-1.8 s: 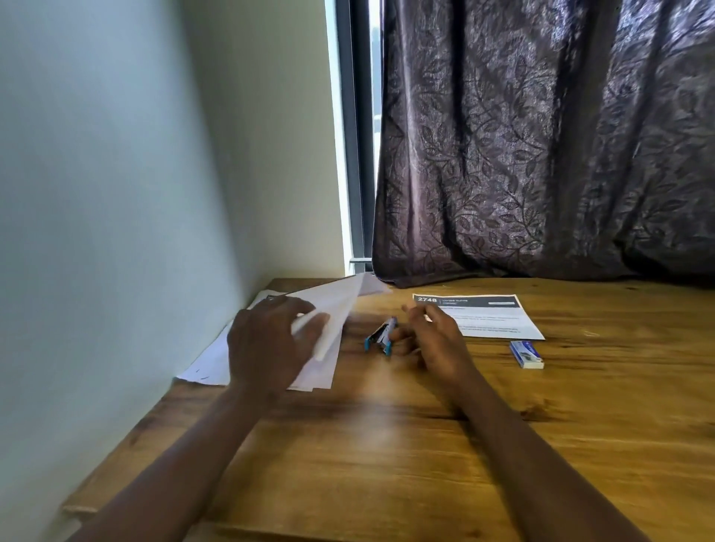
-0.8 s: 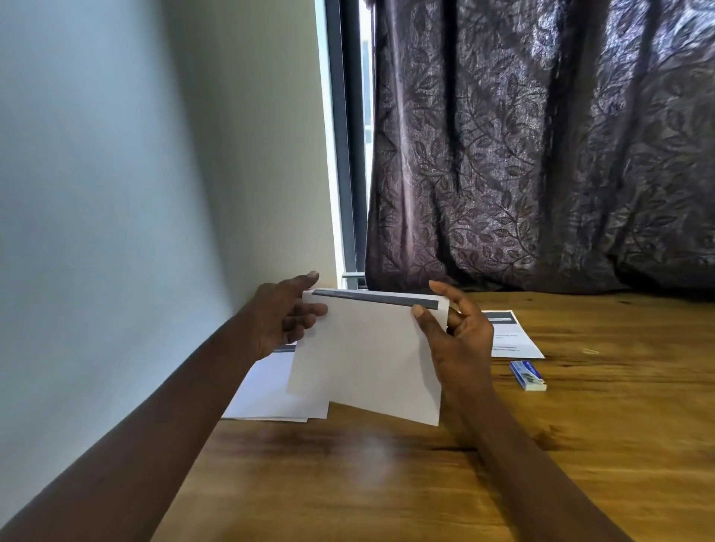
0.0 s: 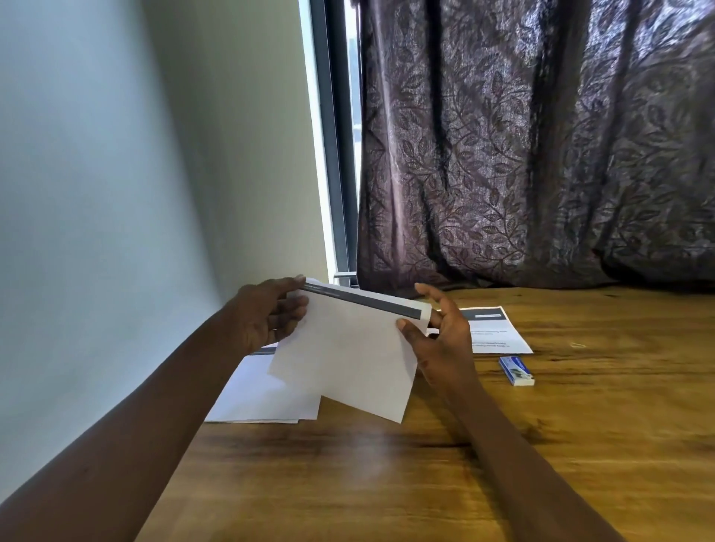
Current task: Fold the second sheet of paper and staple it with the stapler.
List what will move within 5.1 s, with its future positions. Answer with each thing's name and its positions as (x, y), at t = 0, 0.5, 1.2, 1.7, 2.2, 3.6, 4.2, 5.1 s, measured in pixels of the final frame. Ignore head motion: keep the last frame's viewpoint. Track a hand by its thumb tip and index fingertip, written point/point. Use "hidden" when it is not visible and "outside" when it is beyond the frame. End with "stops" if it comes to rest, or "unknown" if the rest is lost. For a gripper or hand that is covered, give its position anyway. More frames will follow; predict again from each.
printed paper sheet headed 3782 (Place Eggs): (352, 346) (372, 297) (397, 407) (407, 446) (424, 449) (414, 450) (405, 450) (401, 467)
left hand: (308, 278)/(303, 292) (311, 288)/(326, 284) (335, 391)/(332, 345) (361, 422)/(356, 365) (437, 467)/(418, 394) (430, 464)/(408, 393) (414, 481)/(388, 400) (400, 430)/(386, 392)
right hand: (398, 319)/(414, 288) (449, 291)/(413, 312) (442, 384)/(447, 346) (456, 394)/(454, 387) (455, 392)/(453, 388) (490, 463)/(496, 409) (471, 471)/(503, 419) (478, 470)/(501, 422)

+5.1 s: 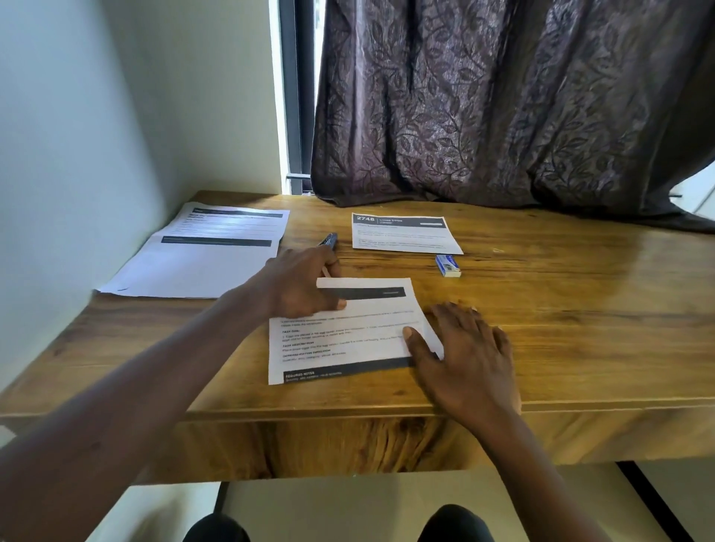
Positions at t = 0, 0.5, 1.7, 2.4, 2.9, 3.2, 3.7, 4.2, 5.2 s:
printed paper sheet headed 3782 (Place Eggs): (349, 331) (376, 300) (374, 294) (374, 293) (374, 293) (375, 289) (378, 287) (377, 291) (376, 292)
small blue and silver stapler: (328, 242) hidden (328, 240) (314, 209) (333, 230) (324, 228) (326, 231) (332, 233) (327, 225)
left hand: (349, 304)/(339, 275) (368, 254)/(370, 233) (345, 237)/(317, 226) (316, 203)/(312, 206) (336, 222)/(334, 220) (328, 220)/(327, 219) (330, 223)/(328, 221) (335, 230)/(337, 227) (330, 217)/(331, 221)
right hand: (410, 327)/(432, 298) (367, 229)/(368, 213) (355, 252)/(359, 253) (349, 252)/(355, 249) (348, 259)/(355, 248) (353, 253)/(359, 248) (354, 249)/(363, 246) (323, 250)/(334, 244) (329, 247)/(334, 251)

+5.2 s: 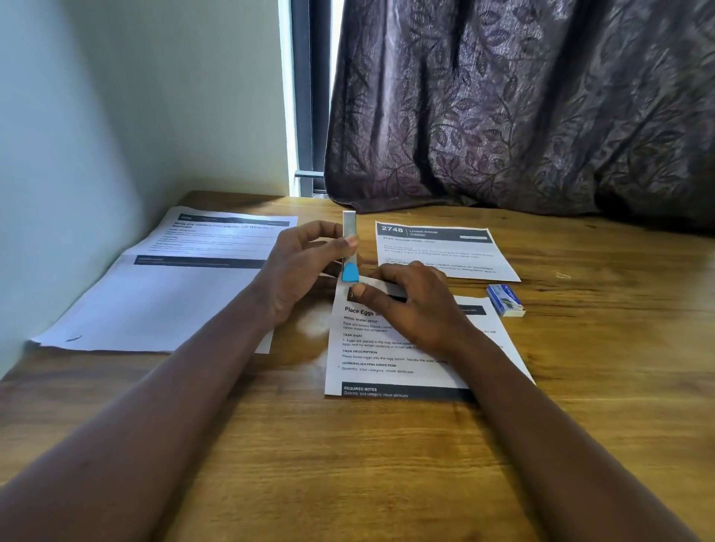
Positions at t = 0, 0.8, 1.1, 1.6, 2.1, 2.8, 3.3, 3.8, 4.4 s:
printed paper sheet headed 3782 (Place Eggs): (416, 341) (418, 334) (420, 310) (422, 218) (450, 234) (448, 254) (444, 253) (444, 252) (428, 260)
small blue and silver stapler: (350, 246) (323, 283) (320, 283) (313, 282) (313, 282) (313, 282) (313, 282) (313, 282) hidden
left hand: (355, 236)/(354, 239) (340, 222)/(327, 240) (370, 253)/(368, 268) (341, 201)/(351, 203) (400, 238)/(390, 220) (417, 273)/(401, 254) (407, 268)/(393, 254) (404, 266)/(388, 252) (394, 248)/(374, 223)
right hand: (354, 280)/(357, 279) (371, 270)/(370, 281) (401, 243)/(404, 257) (512, 221)/(541, 190) (511, 233)/(522, 216) (520, 259)/(511, 247) (525, 260)/(512, 261) (515, 273)/(508, 269) (443, 282)/(442, 254)

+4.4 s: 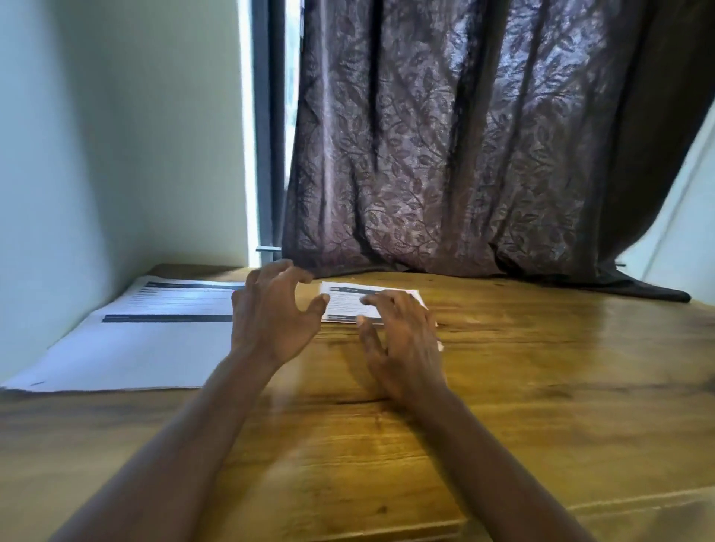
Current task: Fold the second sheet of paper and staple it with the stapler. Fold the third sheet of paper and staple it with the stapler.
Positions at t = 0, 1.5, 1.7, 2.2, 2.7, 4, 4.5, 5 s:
printed paper sheet headed 3686 (Move Dry Clothes): (162, 327) (162, 327) (164, 325) (159, 329) (200, 283) (287, 344) (291, 348) (317, 369)
left hand: (326, 295)/(311, 277) (205, 357)/(156, 333) (202, 353)/(153, 331) (198, 354)/(147, 323) (135, 288)/(103, 267) (248, 296)/(252, 273) (250, 301)/(259, 289) (270, 323)/(279, 310)
right hand: (363, 318)/(364, 300) (221, 290)/(242, 280) (238, 288)/(257, 280) (214, 301)/(221, 293) (256, 228)/(249, 218) (327, 298)/(329, 282) (330, 300)/(322, 291) (345, 313)/(339, 309)

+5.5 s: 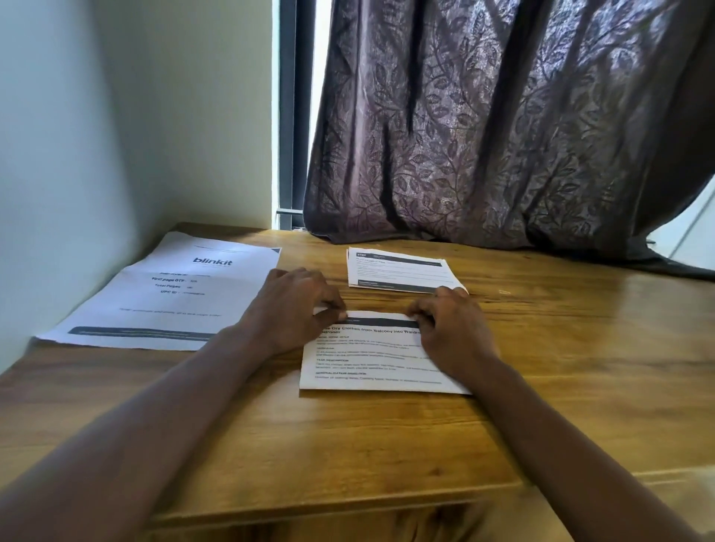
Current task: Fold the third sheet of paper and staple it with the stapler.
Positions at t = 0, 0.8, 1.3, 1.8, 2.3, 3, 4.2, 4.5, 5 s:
printed paper sheet headed 3686 (Move Dry Clothes): (380, 352) (384, 353) (388, 354) (376, 352) (381, 353) (380, 329) (386, 338) stops
small blue and silver stapler: hidden (295, 291) (295, 291) (295, 291) (295, 291) hidden (305, 284) (299, 241) (326, 259)
left hand: (345, 308)/(347, 298) (420, 331)/(405, 312) (388, 346)/(368, 305) (383, 344)/(363, 303) (381, 346)/(360, 305) (340, 288)/(352, 266) (319, 291)/(297, 289) (304, 235)/(298, 236) (323, 258)/(327, 254)
right hand: (416, 309)/(404, 307) (417, 315)/(408, 308) (419, 307)/(405, 303) (363, 311)/(365, 302) (364, 311)/(374, 302) (401, 287)/(400, 284) (366, 291)/(363, 293) (363, 291)/(362, 292) (362, 287)/(362, 289)

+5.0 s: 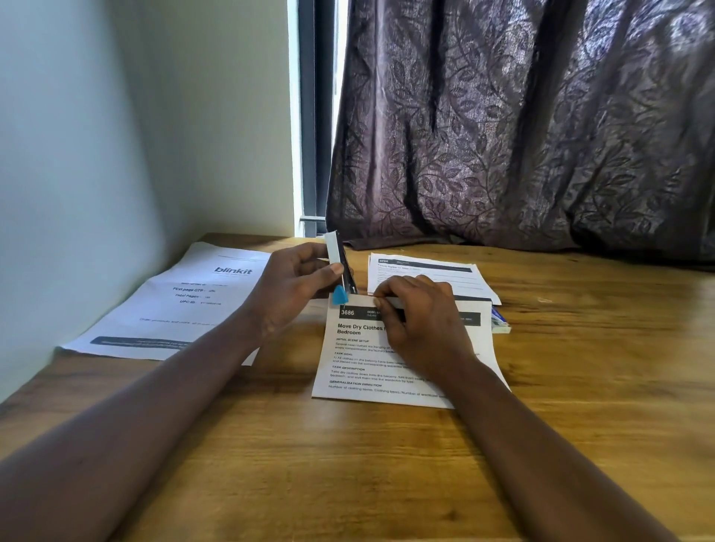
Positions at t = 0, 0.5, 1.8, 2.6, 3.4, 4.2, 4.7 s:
printed paper sheet headed 3686 (Move Dry Clothes): (404, 350) (405, 351) (412, 360) (413, 365) (414, 359) (409, 236) (440, 257)
small blue and silver stapler: (338, 267) (351, 279) (355, 288) (353, 284) (313, 292) (311, 308) (311, 308)
left hand: (336, 265)/(340, 261) (360, 276)/(357, 261) (359, 287)/(366, 280) (358, 281)/(362, 274) (331, 281)/(306, 275) (341, 242)/(346, 233) (393, 248)/(383, 230)
right hand: (377, 296)/(377, 298) (374, 300)/(374, 298) (346, 316)/(361, 312) (346, 316)/(361, 309) (369, 304)/(374, 303) (503, 230)/(536, 207) (489, 255)/(512, 239)

